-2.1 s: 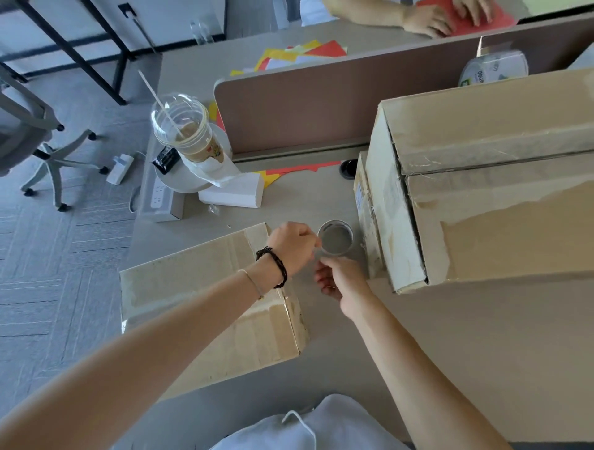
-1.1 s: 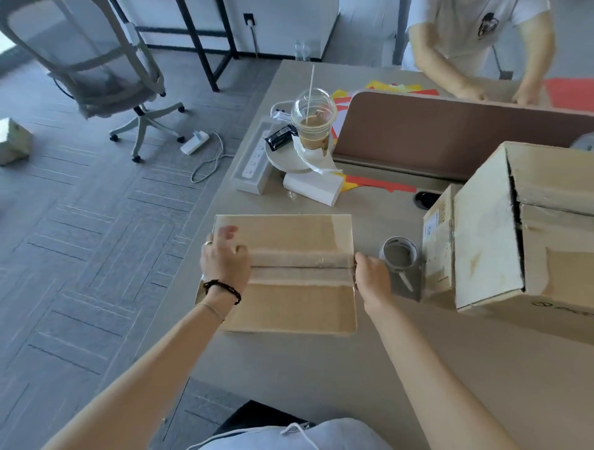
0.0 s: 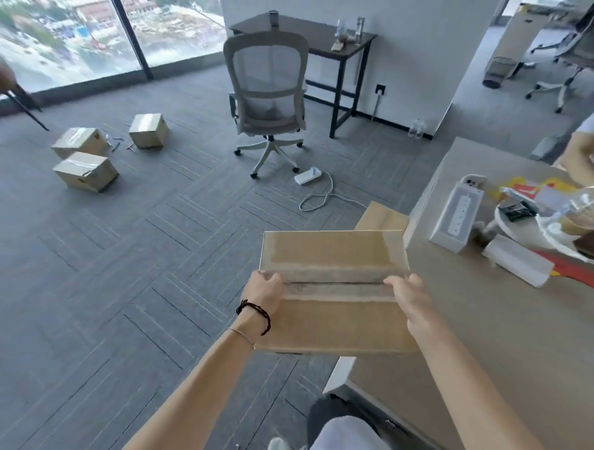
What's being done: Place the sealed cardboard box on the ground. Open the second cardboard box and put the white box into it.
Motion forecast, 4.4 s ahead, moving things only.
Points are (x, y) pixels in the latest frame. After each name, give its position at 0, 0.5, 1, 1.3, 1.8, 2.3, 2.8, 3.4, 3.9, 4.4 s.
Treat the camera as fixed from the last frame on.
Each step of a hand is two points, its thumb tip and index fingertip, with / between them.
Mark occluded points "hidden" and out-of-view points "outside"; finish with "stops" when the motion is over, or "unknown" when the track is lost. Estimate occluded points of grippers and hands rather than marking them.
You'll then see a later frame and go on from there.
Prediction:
flat brown cardboard box: (334, 289) (283, 215) (333, 164) (352, 178) (335, 256) (338, 292) (348, 288) (350, 270) stops
left hand: (277, 275)/(271, 276) (241, 198)/(237, 201) (311, 137)/(310, 140) (347, 152)/(350, 153) (347, 235)/(349, 235) (349, 274)/(351, 275) (344, 282)/(357, 281) (351, 266)/(364, 266) (356, 225)/(375, 228) (414, 318)/(439, 326)
right hand: (388, 280)/(396, 279) (318, 208)/(328, 210) (356, 173)/(369, 182) (362, 195)/(371, 199) (332, 275)/(333, 280) (334, 309)/(335, 310) (341, 301)/(344, 306) (351, 269)/(358, 282) (354, 235)/(372, 247) (418, 330)/(444, 339)

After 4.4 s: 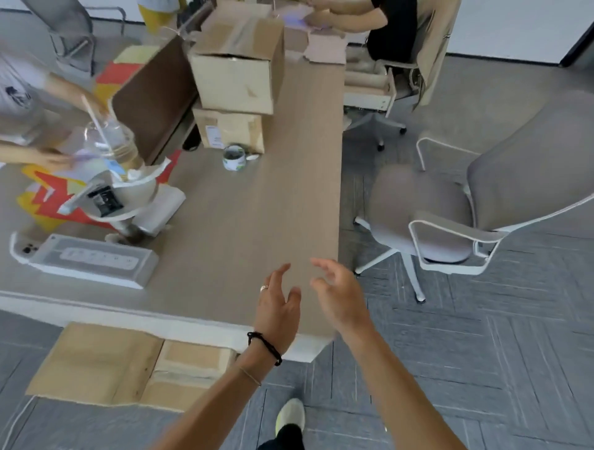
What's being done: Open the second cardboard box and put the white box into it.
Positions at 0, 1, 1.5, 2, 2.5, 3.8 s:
brown cardboard box with torn flaps: (239, 63) (239, 63) (239, 63) (240, 79) (239, 85) (256, 209)
left hand: (295, 287)/(291, 265) (323, 152)/(310, 143) (273, 63)/(258, 62) (230, 40)/(201, 46) (226, 54)/(198, 52) (267, 194)/(262, 189)
right hand: (315, 281)/(309, 259) (339, 142)/(326, 140) (287, 53)/(275, 54) (242, 19)/(234, 17) (239, 24)/(230, 18) (270, 163)/(260, 169)

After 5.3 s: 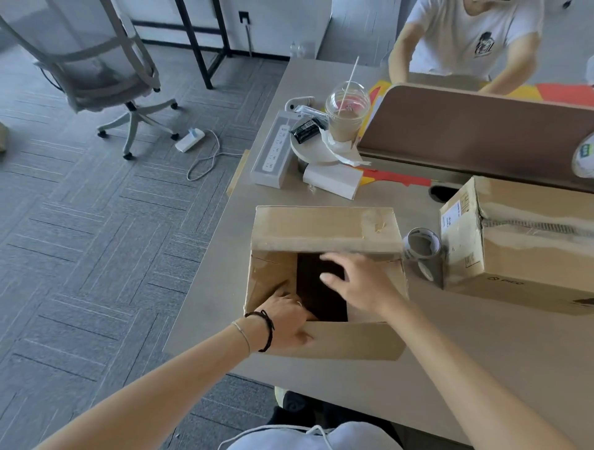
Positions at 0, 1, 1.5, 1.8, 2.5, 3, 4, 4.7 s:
brown cardboard box with torn flaps: (325, 283) (329, 284) (315, 281) (321, 280) (320, 276) (321, 274) (292, 253) (292, 253)
left hand: (312, 337)/(318, 320) (344, 313)/(316, 305) (263, 266)/(247, 253) (246, 266)/(247, 262) (241, 267)/(243, 272) (248, 279)/(233, 254) outside outside
right hand: (322, 276)/(321, 259) (357, 236)/(352, 203) (341, 277)/(347, 271) (351, 253)/(358, 256) (385, 276)/(386, 274) (394, 285)/(410, 258) outside outside

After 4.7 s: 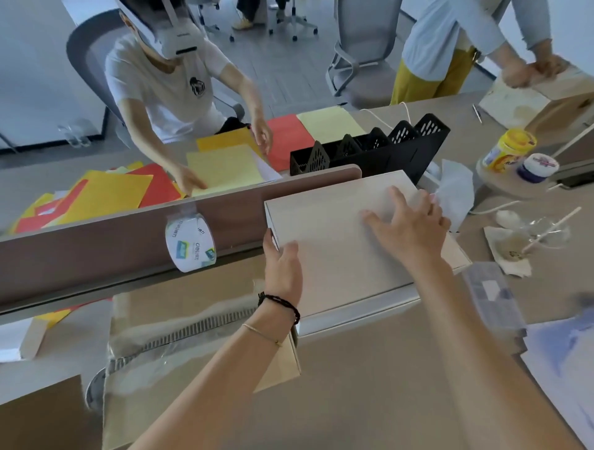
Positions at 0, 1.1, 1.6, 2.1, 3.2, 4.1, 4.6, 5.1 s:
brown cardboard box with torn flaps: (42, 418) (42, 418) (42, 418) (42, 418) (42, 418) outside outside outside
white box: (353, 246) (265, 305) (57, 397) outside outside outside stops
left hand: (295, 243)/(274, 227) outside/(49, 367) outside outside outside outside outside outside
right hand: (365, 210)/(392, 193) (215, 343)/(238, 308) outside outside outside outside outside/(66, 446) outside

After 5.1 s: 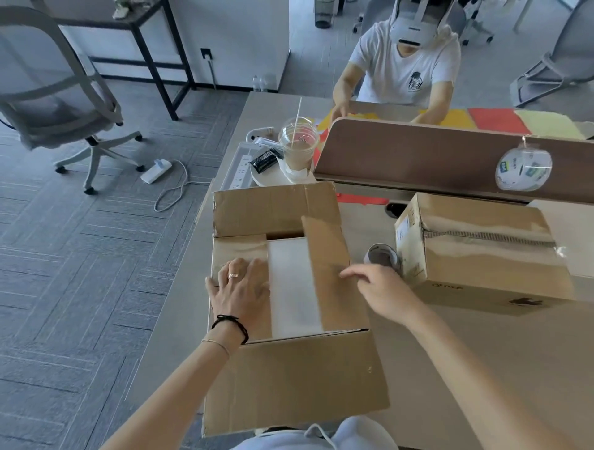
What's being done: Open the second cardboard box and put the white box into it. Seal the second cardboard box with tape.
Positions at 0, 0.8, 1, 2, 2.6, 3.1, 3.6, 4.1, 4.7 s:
brown cardboard box with torn flaps: (290, 302) (287, 275) (286, 272) (290, 285) stops
roll of clear tape: (381, 258) (381, 258) (381, 258) (379, 258) (382, 254) (354, 246) (283, 262) (279, 255) (275, 283)
small white oval cutter: hidden hidden hidden hidden (386, 275) (340, 241) (268, 266) (190, 274) (201, 320)
left hand: (262, 286)/(262, 265) (220, 246)/(221, 236) (224, 233)/(212, 230) (264, 276)/(265, 273) (266, 274)/(265, 273) (338, 232)/(339, 231) (267, 255)/(271, 257) (203, 265)/(194, 273) (205, 325)/(193, 315)
right hand: (366, 282)/(338, 276) (356, 296)/(363, 279) (352, 294)/(358, 273) (385, 272)/(366, 256) (391, 259)/(375, 258) (340, 227)/(333, 229) (269, 249)/(267, 259) (266, 242)/(259, 249) (262, 252)/(249, 263)

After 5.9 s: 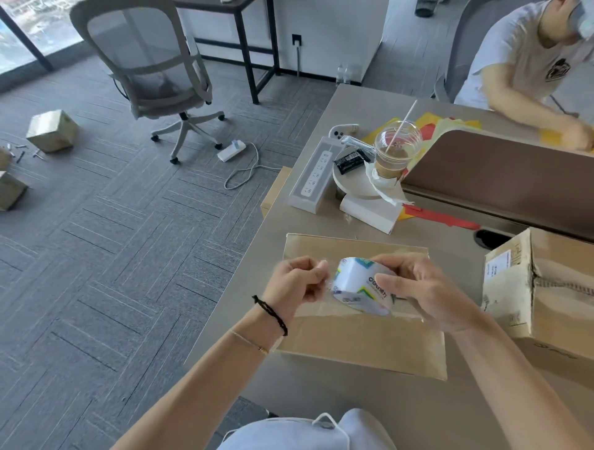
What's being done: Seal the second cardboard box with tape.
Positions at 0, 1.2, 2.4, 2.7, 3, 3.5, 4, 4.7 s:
brown cardboard box with torn flaps: (362, 311) (362, 311) (338, 299) (342, 299) stops
roll of clear tape: (363, 286) (350, 289) (362, 285) (383, 293) (385, 292) (416, 300) (444, 301) (462, 316)
left hand: (327, 269)/(322, 279) (247, 275)/(247, 285) (286, 249)/(292, 244) (283, 244)/(286, 247) (298, 238)/(287, 220) (296, 240)/(287, 222) (315, 248)/(313, 232) (350, 255)/(329, 231)
right hand: (370, 280)/(360, 284) (327, 275)/(348, 284) (356, 270)/(377, 283) (365, 272)/(399, 288) (385, 274)/(409, 291) (399, 278)/(438, 302) (433, 286)/(465, 307) (463, 300)/(474, 317)

